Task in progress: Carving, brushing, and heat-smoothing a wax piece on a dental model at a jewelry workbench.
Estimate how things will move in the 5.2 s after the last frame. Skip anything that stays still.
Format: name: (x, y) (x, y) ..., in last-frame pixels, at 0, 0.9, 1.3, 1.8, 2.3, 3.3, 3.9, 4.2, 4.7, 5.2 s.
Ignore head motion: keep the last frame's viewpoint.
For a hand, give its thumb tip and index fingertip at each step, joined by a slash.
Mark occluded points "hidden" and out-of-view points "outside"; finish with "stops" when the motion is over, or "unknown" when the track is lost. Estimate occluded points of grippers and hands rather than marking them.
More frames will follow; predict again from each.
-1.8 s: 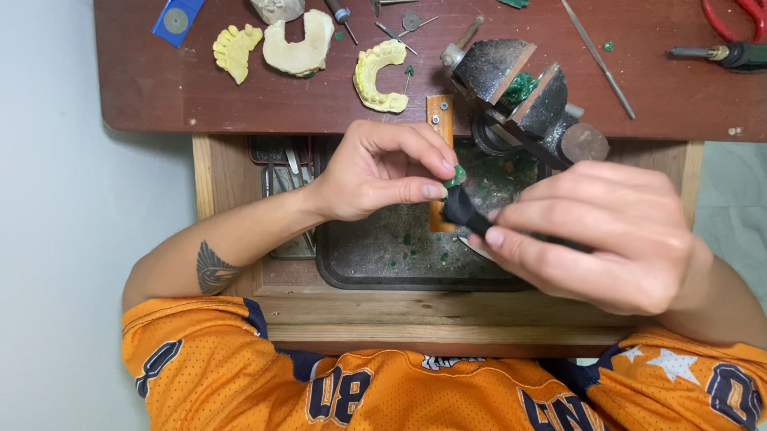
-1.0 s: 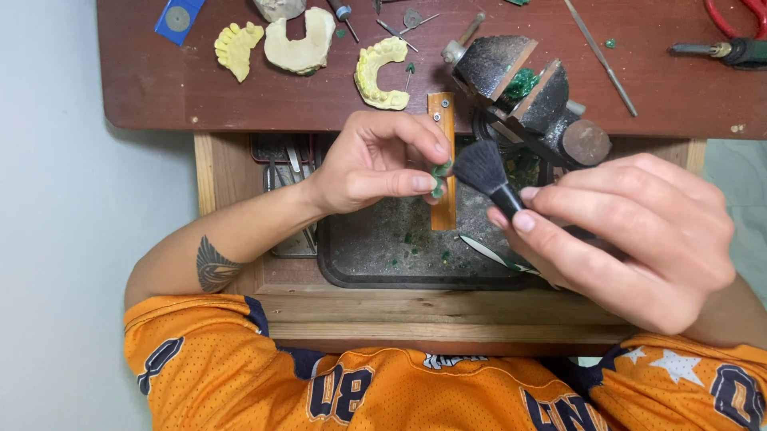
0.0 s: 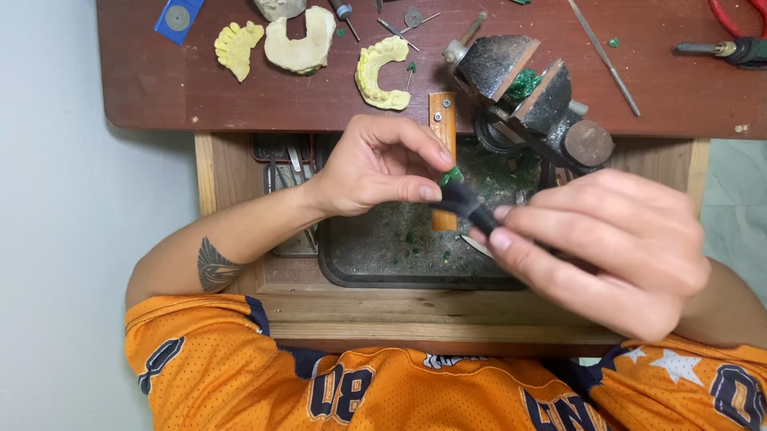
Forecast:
small green wax piece: (449, 177) (379, 96) (370, 55) (348, 36) (349, 62) (448, 228) (449, 241) (455, 231) (453, 232) (450, 242)
black soft brush: (479, 215) (553, 192) hidden hidden hidden hidden hidden hidden hidden hidden
yellow full-arch dental model: (372, 74) (372, 74) (372, 74) (385, 66) (369, 119) (458, 194) (462, 203) (460, 197) stops
left hand: (431, 198)/(438, 165) (378, 114)/(361, 52) (369, 71)/(363, 43) (350, 53)/(335, 35) (351, 80)/(337, 64) (432, 221)/(438, 232) (438, 233)/(441, 241) (443, 226)/(445, 220) (438, 227)/(447, 221) (436, 234)/(448, 236)
right hand: (493, 241)/(501, 238) (585, 212)/(587, 212) (562, 216)/(571, 214) (409, 102)/(401, 73) (404, 154)/(397, 130) (494, 229)/(480, 206) (502, 258)/(480, 235) (490, 231)/(487, 214) (491, 250)/(488, 223) (497, 275)/(483, 249)

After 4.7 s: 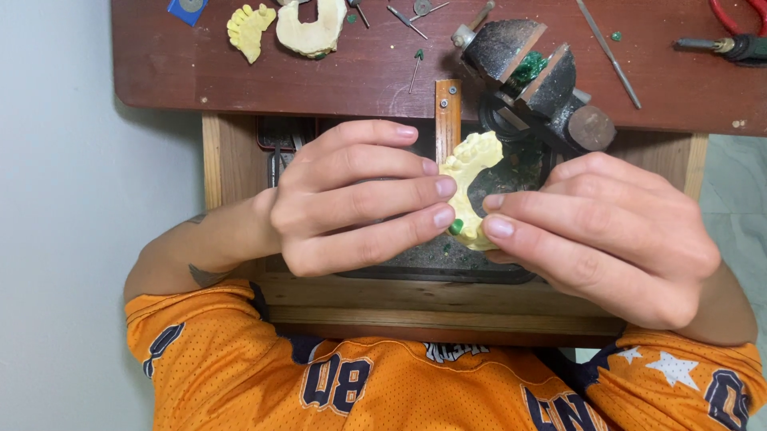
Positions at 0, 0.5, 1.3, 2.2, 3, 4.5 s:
small green wax piece: (455, 226) (452, 236) (613, 106) (545, 171) (536, 154) (508, 144)
yellow full-arch dental model: (463, 189) (459, 183) (661, 152) (590, 174) (571, 141) (525, 122)
green and blue soldering iron: (749, 49) (749, 49) (749, 49) (766, 61) outside (700, 139)
left hand: (440, 221)/(450, 215) (438, 228)/(451, 230) (605, 120)/(613, 105) (512, 190)/(545, 148) (509, 174)/(538, 126) (484, 172)/(496, 130)
right hand: (494, 245)/(492, 218) (501, 271)/(487, 244) (612, 254)/(729, 175) outside/(755, 73) outside (671, 154)/(704, 124)

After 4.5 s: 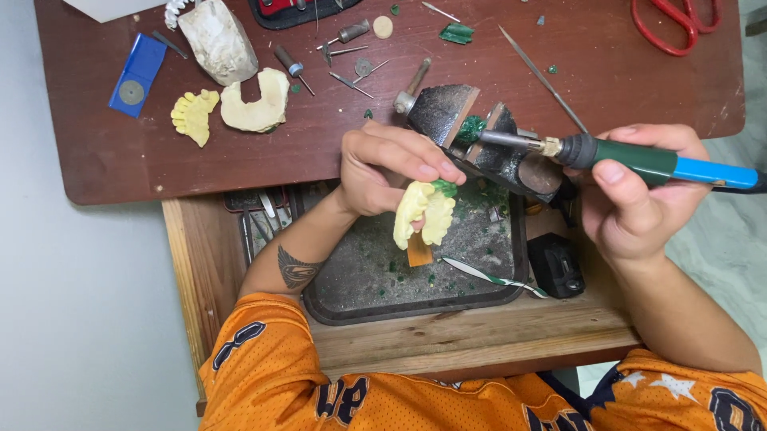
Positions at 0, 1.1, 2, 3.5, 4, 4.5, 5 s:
yellow full-arch dental model: (424, 210) (421, 188) (421, 190) (416, 197) stops
green and blue soldering iron: (629, 159) (621, 161) (613, 192) (595, 194) stops
left hand: (428, 215)/(428, 180) (428, 196)/(438, 145) (432, 199)/(446, 157) (426, 207)/(434, 166) stops
right hand: (609, 170)/(635, 139) (595, 174)/(633, 143) (589, 215)/(624, 174) (573, 221)/(608, 178) (575, 222)/(610, 183) stops

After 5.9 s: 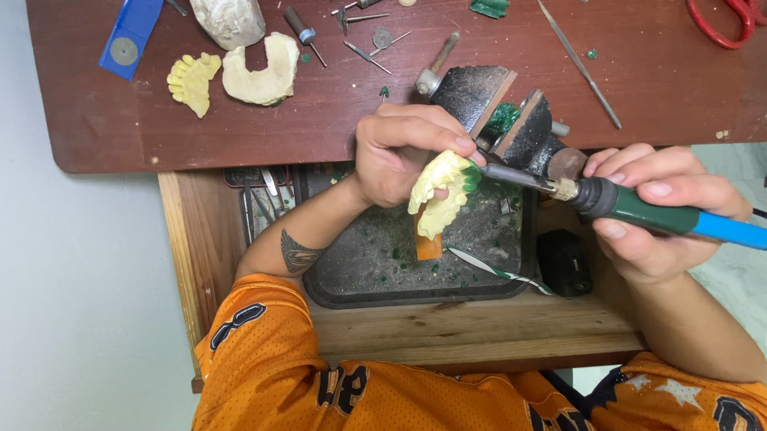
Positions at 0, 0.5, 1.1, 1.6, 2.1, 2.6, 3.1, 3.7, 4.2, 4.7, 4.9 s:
yellow full-arch dental model: (442, 188) (441, 188) (441, 187) (441, 185) (438, 175) (437, 169) (432, 164) (439, 168) stops
green and blue soldering iron: (641, 207) (641, 208) (642, 208) (652, 202) (677, 173) (665, 169) (661, 168) (653, 204) (645, 204) stops
left hand: (454, 197)/(465, 153) (452, 198)/(464, 152) (451, 197)/(464, 152) (451, 192)/(469, 145) (450, 186)/(464, 142) (462, 187)/(468, 148) (465, 173)/(459, 140) stops
right hand: (599, 225)/(653, 192) (598, 225)/(655, 194) (602, 226)/(657, 195) (616, 223)/(669, 186) (663, 187)/(698, 152) (648, 179)/(689, 148) (640, 177)/(686, 150) (620, 224)/(664, 186) (610, 222)/(655, 187) stops

